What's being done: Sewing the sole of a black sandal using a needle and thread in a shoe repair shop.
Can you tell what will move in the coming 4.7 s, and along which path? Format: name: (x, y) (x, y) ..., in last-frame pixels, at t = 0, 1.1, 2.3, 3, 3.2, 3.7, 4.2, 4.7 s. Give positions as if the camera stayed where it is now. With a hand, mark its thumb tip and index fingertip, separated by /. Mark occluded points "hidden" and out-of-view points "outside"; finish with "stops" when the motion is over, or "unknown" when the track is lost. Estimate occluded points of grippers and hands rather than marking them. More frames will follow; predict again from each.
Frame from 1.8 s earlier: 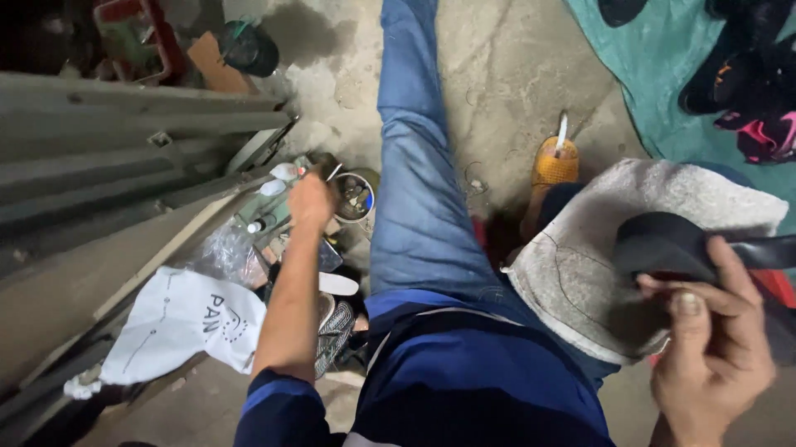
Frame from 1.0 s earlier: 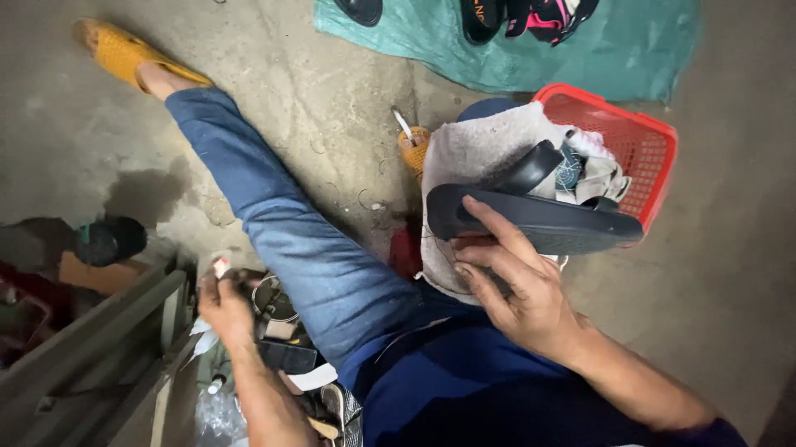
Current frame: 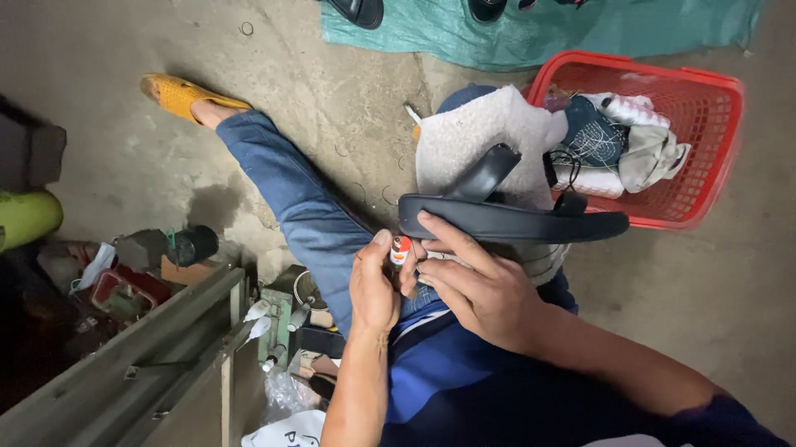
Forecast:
black sandal with red heel dot: (512, 216) (517, 216) (484, 171) (494, 162) (479, 172) (502, 190) (380, 216) (267, 288)
small glue bottle with red tip: (399, 251) (408, 254) (245, 294) (282, 306) stops
wooden-handled sewing awl: hidden hidden hidden hidden (272, 284) (400, 231) (328, 308) (261, 412)
black sewing thread: (463, 230) (463, 230) (463, 230) (463, 230) (463, 230) (469, 249) (477, 271) (443, 277)
left hand: (382, 237)/(415, 252) (398, 239)/(421, 258) (259, 289)/(255, 288) (288, 297)/(280, 303) (281, 277)/(273, 284) (447, 238)/(417, 168) (297, 282)/(296, 259) (204, 397)/(209, 370)
right hand: (432, 280)/(422, 264) (437, 281)/(426, 265) (502, 212)/(494, 197) (521, 185)/(519, 176) (498, 196)/(490, 188) (463, 234)/(453, 231) (535, 255)/(512, 249) (482, 281)/(465, 247)

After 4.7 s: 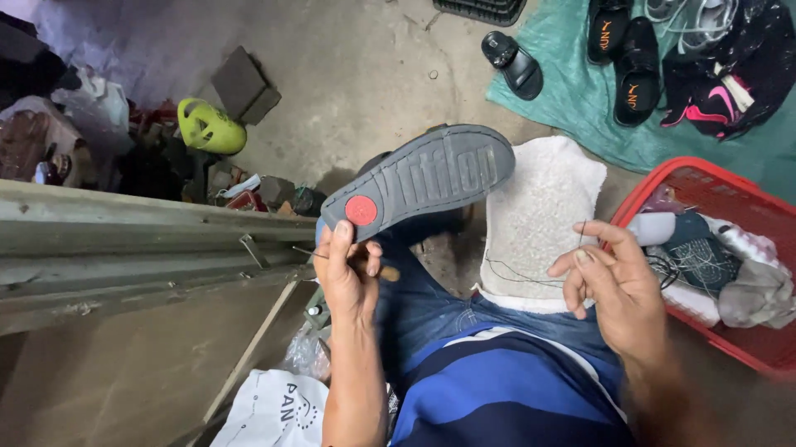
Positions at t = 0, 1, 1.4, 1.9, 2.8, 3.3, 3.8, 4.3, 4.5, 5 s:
black sandal with red heel dot: (420, 180) (519, 213) (515, 217) (514, 217) (512, 220) (518, 217) (519, 217) (512, 218) (507, 223) (482, 238)
wooden-handled sewing awl: (363, 267) (428, 266) (441, 257) (555, 231) (563, 221) (566, 223) (560, 226) (529, 232) (481, 255) (444, 266)
black sewing thread: (529, 276) (553, 292) stops
left hand: (341, 227)/(349, 216) (449, 254)/(449, 246) (453, 260)/(455, 238) (535, 255)/(551, 230) (545, 249)/(561, 215) (548, 251)/(564, 218) (541, 252)/(555, 221) (509, 254)/(526, 228) (458, 278)/(478, 255) (425, 280)/(450, 260)
right hand: (583, 259)/(580, 227) (580, 254)/(574, 247) (589, 232)/(578, 240) (594, 228)/(579, 238) (598, 228)/(584, 242) (611, 223)/(595, 244) (585, 248)/(574, 229) (551, 260)/(572, 253) (511, 264)/(552, 228) (481, 272)/(527, 240)

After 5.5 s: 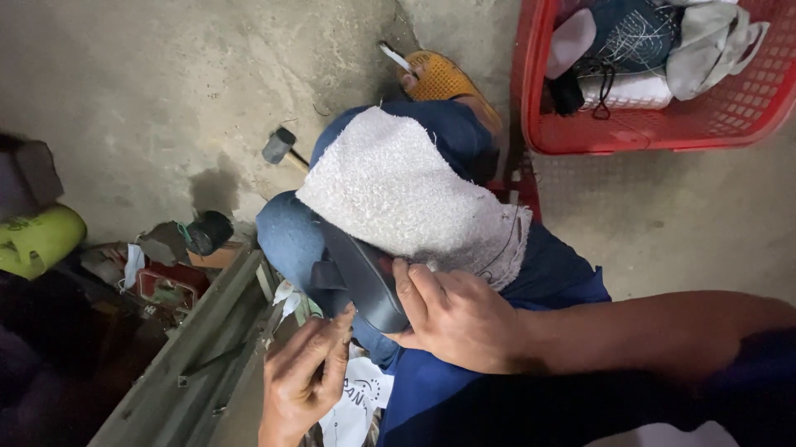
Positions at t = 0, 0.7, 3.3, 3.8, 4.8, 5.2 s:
black sandal with red heel dot: (359, 273) (354, 273) (326, 289) stops
wooden-handled sewing awl: (341, 323) (330, 327) (290, 334) (296, 326) (309, 309) (323, 298)
black sewing thread: (510, 238) (510, 238) (418, 190) (367, 242) (380, 205) (375, 200)
left hand: (344, 339)/(349, 319) (350, 317)/(343, 313) (70, 300)/(59, 281) (218, 367)/(237, 337) (307, 324)/(309, 306) (314, 314)/(329, 316)
right hand: (391, 328)/(401, 259) (381, 321)/(396, 256) outside (331, 386)/(290, 348) (362, 290)/(336, 279) (375, 289)/(342, 269)

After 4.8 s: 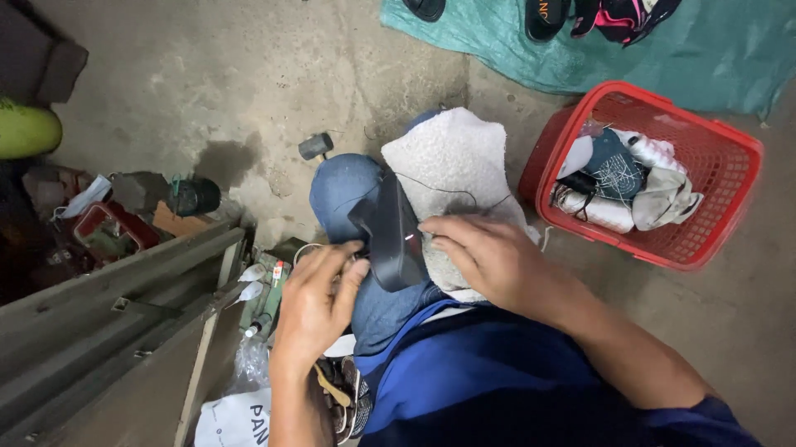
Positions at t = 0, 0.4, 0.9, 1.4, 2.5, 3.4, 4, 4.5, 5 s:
black sandal with red heel dot: (391, 233) (391, 233) (391, 233) (410, 226) (399, 251) (406, 237) (399, 235) (402, 240) (378, 235)
wooden-handled sewing awl: (352, 258) (365, 256) (381, 274) (375, 280) (327, 307) (331, 296) (289, 355) (292, 346) (295, 337)
black sewing thread: (454, 194) (445, 190) (450, 191) (438, 191) (370, 280) (468, 223) (498, 210) (431, 229) (348, 253)
left hand: (363, 261)/(366, 249) (372, 255)/(373, 268) (399, 288)/(397, 271) (402, 279)/(372, 277) (348, 314)/(318, 317) (341, 293)/(360, 300) (265, 347)/(275, 360) (255, 371)/(246, 371) (309, 337)/(297, 325)
right hand: (440, 240)/(421, 224) (445, 247)/(419, 223) (480, 264)/(446, 235) (469, 283)/(419, 253) (446, 287)/(392, 261) (515, 259)/(502, 195) (404, 279)/(387, 239) (413, 285)/(393, 208) (465, 226)/(464, 247)

